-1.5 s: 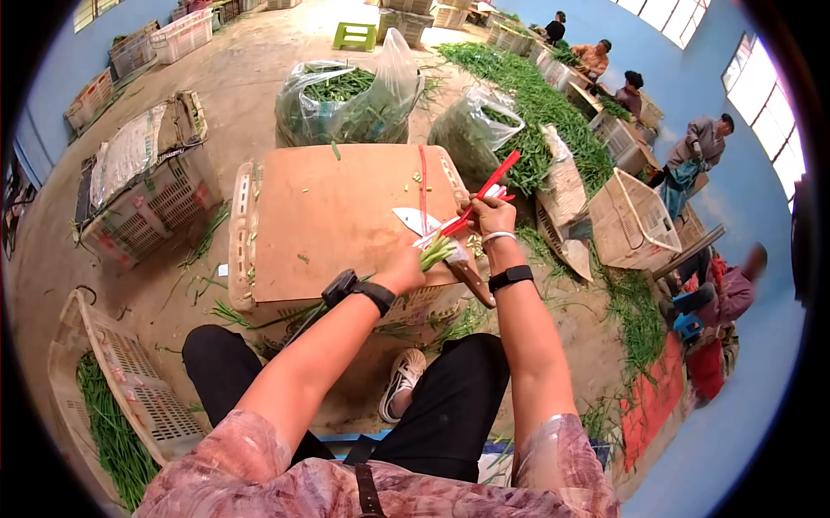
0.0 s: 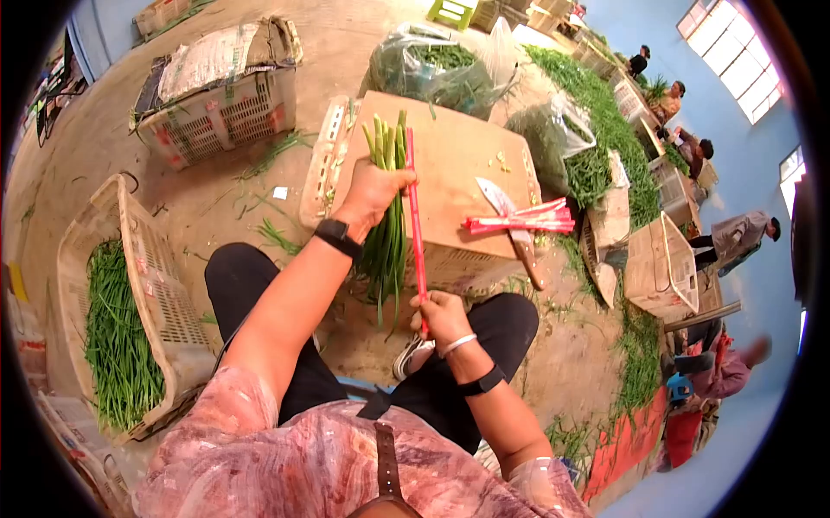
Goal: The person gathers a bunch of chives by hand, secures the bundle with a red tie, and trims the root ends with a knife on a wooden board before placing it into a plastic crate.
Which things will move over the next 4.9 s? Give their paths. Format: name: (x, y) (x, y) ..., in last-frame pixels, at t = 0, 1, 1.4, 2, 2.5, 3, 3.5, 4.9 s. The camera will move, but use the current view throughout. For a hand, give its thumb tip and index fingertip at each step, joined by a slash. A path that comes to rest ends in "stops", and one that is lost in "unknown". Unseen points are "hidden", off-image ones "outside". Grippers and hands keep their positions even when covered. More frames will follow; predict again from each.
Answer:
small bunch of chives: (385, 214) (361, 294) (364, 255) (331, 262) (404, 256) (627, 116) (481, 117) (469, 187)
red tie strip: (416, 227) (375, 247) (391, 211) (399, 162) stops
left hand: (413, 174)/(408, 172) (369, 238)/(368, 235) (385, 211)/(382, 209) (335, 210)/(342, 202) (368, 247)/(379, 231) (531, 183)/(529, 122) (478, 160)/(474, 155) (467, 206)/(485, 214)
right hand: (417, 303)/(411, 309) (381, 170)/(384, 170) (383, 250)/(383, 253) (402, 191)/(416, 185) (403, 275)/(408, 255) (527, 160)/(524, 150) (488, 197)/(490, 197) (495, 208)/(498, 204)

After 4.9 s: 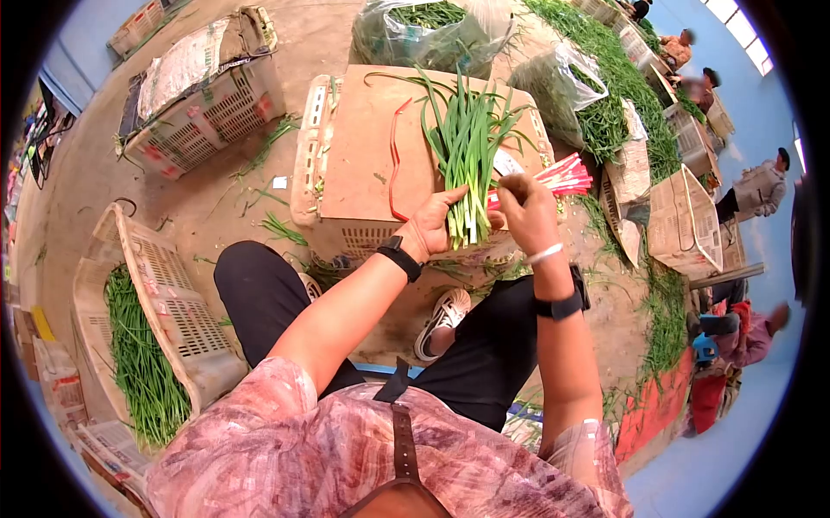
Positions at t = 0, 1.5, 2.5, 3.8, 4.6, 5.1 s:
small bunch of chives: (467, 162) (615, 321) (470, 116) (661, 219) (606, 325) (654, 358)
red tie strip: hidden hidden hidden hidden (416, 135) (575, 304)
left hand: (467, 185)/(488, 192) (533, 372)/(537, 360) (334, 84)/(328, 84) (392, 149)/(393, 151) (407, 139)/(410, 141) (526, 209)/(528, 209)
right hand: (498, 187)/(501, 181) (552, 477)/(604, 378) (461, 115)/(461, 110) (647, 221)/(651, 205) (602, 315)/(605, 308) (647, 348)/(651, 343)

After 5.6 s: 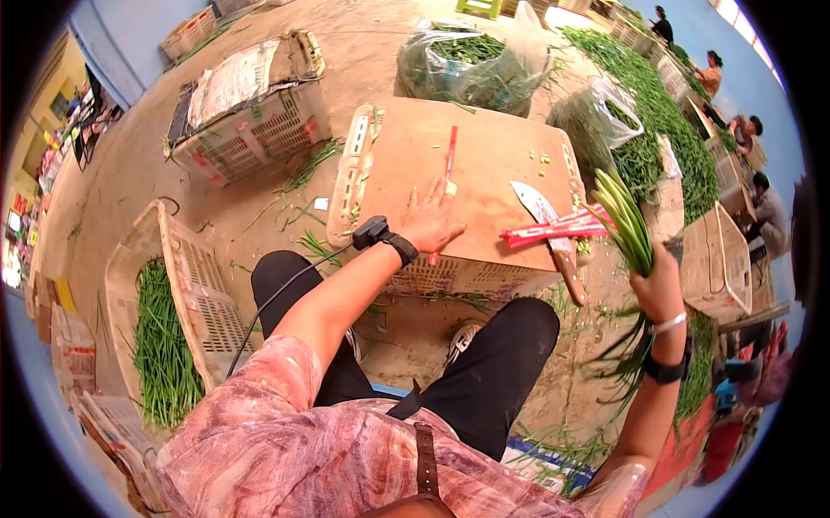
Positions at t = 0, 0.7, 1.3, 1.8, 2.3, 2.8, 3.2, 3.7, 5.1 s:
small bunch of chives: (645, 275) (478, 173) (486, 172) stops
red tie strip: (446, 188) (430, 181) stops
bundle of red ties: (558, 229) (558, 229) (558, 229) (558, 229) (586, 246) (615, 348) (598, 327) (618, 257) (608, 244)
wooden-handled knife: (554, 236) (554, 236) (554, 236) (554, 236) (554, 236) (554, 236) (554, 236) (554, 236) (555, 398)
left hand: (462, 230)/(451, 189) (457, 215)/(446, 179) (463, 183)/(449, 146) (463, 187)/(454, 152) (465, 189)/(453, 151) (537, 277)/(552, 251) (545, 266)/(555, 256) (555, 257)/(567, 246) (461, 205)/(451, 163)
right hand: (638, 264)/(645, 252) (456, 173)/(451, 160) (464, 169)/(463, 164) (619, 209)/(613, 192) (599, 247)/(600, 237) (614, 365)/(619, 360) (598, 338)/(608, 325) (601, 254)/(601, 248) (539, 407)/(538, 414)

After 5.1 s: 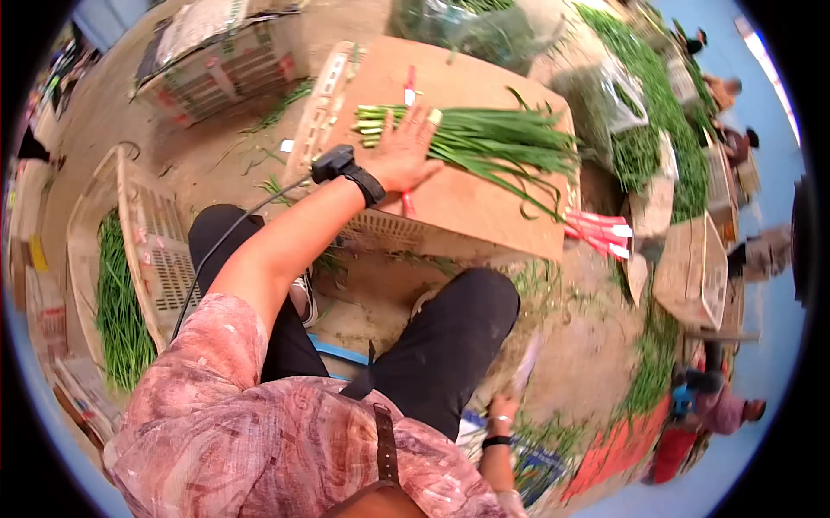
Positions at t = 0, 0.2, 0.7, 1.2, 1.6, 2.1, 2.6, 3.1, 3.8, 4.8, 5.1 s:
small bunch of chives: (467, 136) (467, 136) (454, 128) (429, 128) (419, 126) (458, 134) stops
beige plastic crate of chives: (127, 272) (127, 272) (127, 272) (127, 272) (127, 272) (127, 272) (113, 306) (173, 310) (193, 299) stops
large bunch of chives: hidden hidden hidden hidden hidden hidden hidden hidden hidden (226, 315) (210, 311)
left hand: (441, 163)/(436, 114) (389, 110)/(374, 78) (377, 129)/(365, 116) (407, 190)/(412, 164) (406, 192)/(413, 166) (122, 264)/(107, 247) (143, 284)/(144, 285) (187, 409)/(183, 403) (112, 248)/(129, 239) (249, 286)/(231, 271) (217, 287)/(212, 269)
right hand: (499, 389)/(498, 396) (500, 362)/(508, 364) (436, 153)/(424, 93) (426, 138)/(436, 120) (426, 142)/(427, 116) (394, 122)/(384, 86) (199, 246)/(191, 229) (179, 268)/(171, 253) (230, 242)/(222, 225) (238, 239)/(229, 229) (237, 241)/(228, 230)

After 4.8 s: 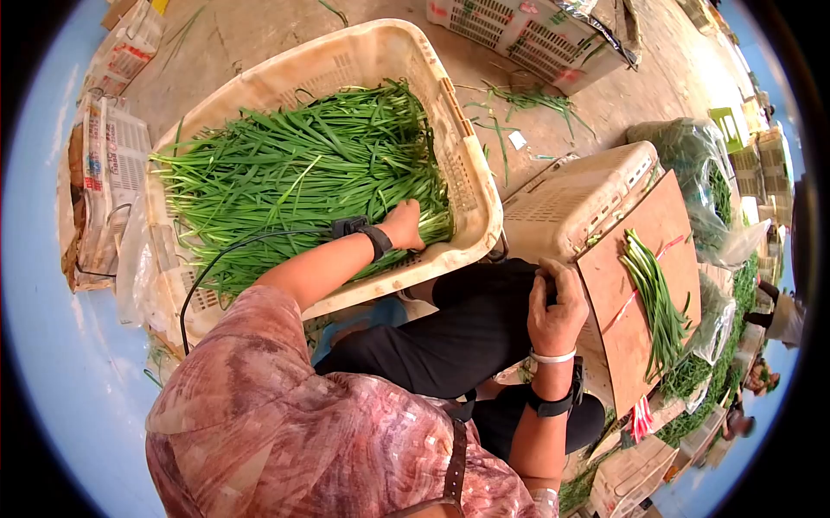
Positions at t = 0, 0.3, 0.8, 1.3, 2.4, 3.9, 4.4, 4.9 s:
large bunch of chives: (370, 249) (369, 243) (322, 233) (319, 224) (437, 387) (536, 480) (548, 489) (542, 469)
left hand: (422, 248)/(411, 214) (407, 235)/(407, 205) (328, 207)/(337, 168) (342, 214)/(324, 170) (504, 202)/(561, 166) (494, 500)/(505, 490) (484, 506)/(522, 476) (495, 481)/(498, 474)
right hand: (543, 279)/(546, 263) (543, 281)/(547, 265) (377, 210)/(421, 186) (307, 221)/(363, 169) (621, 355)/(609, 286) (538, 507)/(548, 479) (549, 496)/(560, 479) (519, 495)/(527, 480)

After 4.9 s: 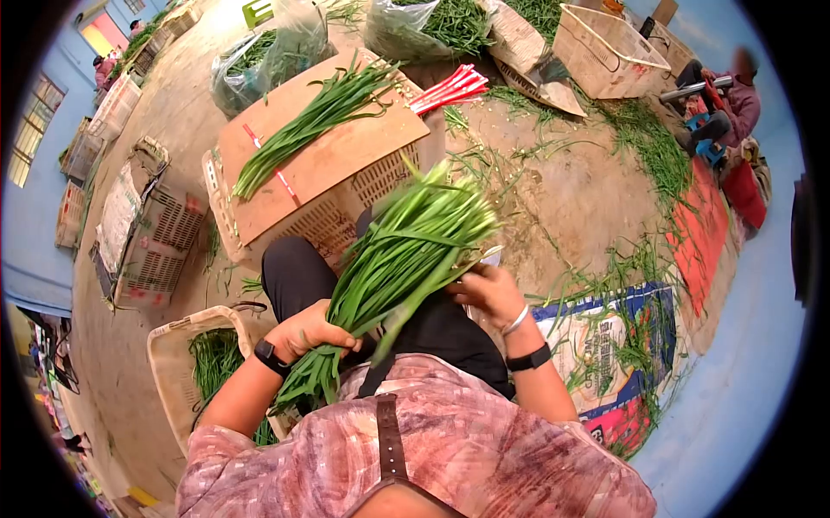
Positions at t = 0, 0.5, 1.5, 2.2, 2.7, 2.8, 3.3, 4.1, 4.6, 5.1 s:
large bunch of chives: (396, 265) (381, 265) (399, 254) (394, 260) (395, 262) (388, 256) (361, 249) stops
left hand: (357, 344)/(370, 332) (345, 340)/(362, 322) (349, 317)/(350, 285) (348, 310)/(340, 279) (341, 299)/(333, 264) (329, 284)/(316, 247) (301, 280)/(302, 246) (295, 280)/(303, 245) (294, 279)/(304, 246) (302, 280)/(308, 245)
right hand: (469, 276)/(461, 261) (502, 231)/(472, 230) (485, 223)/(496, 208) (477, 222)/(483, 216) (487, 221)/(489, 208) (479, 225)/(479, 215) (540, 230)/(547, 221) (559, 207)/(543, 205) (496, 213)/(496, 217) (509, 204)/(515, 200)

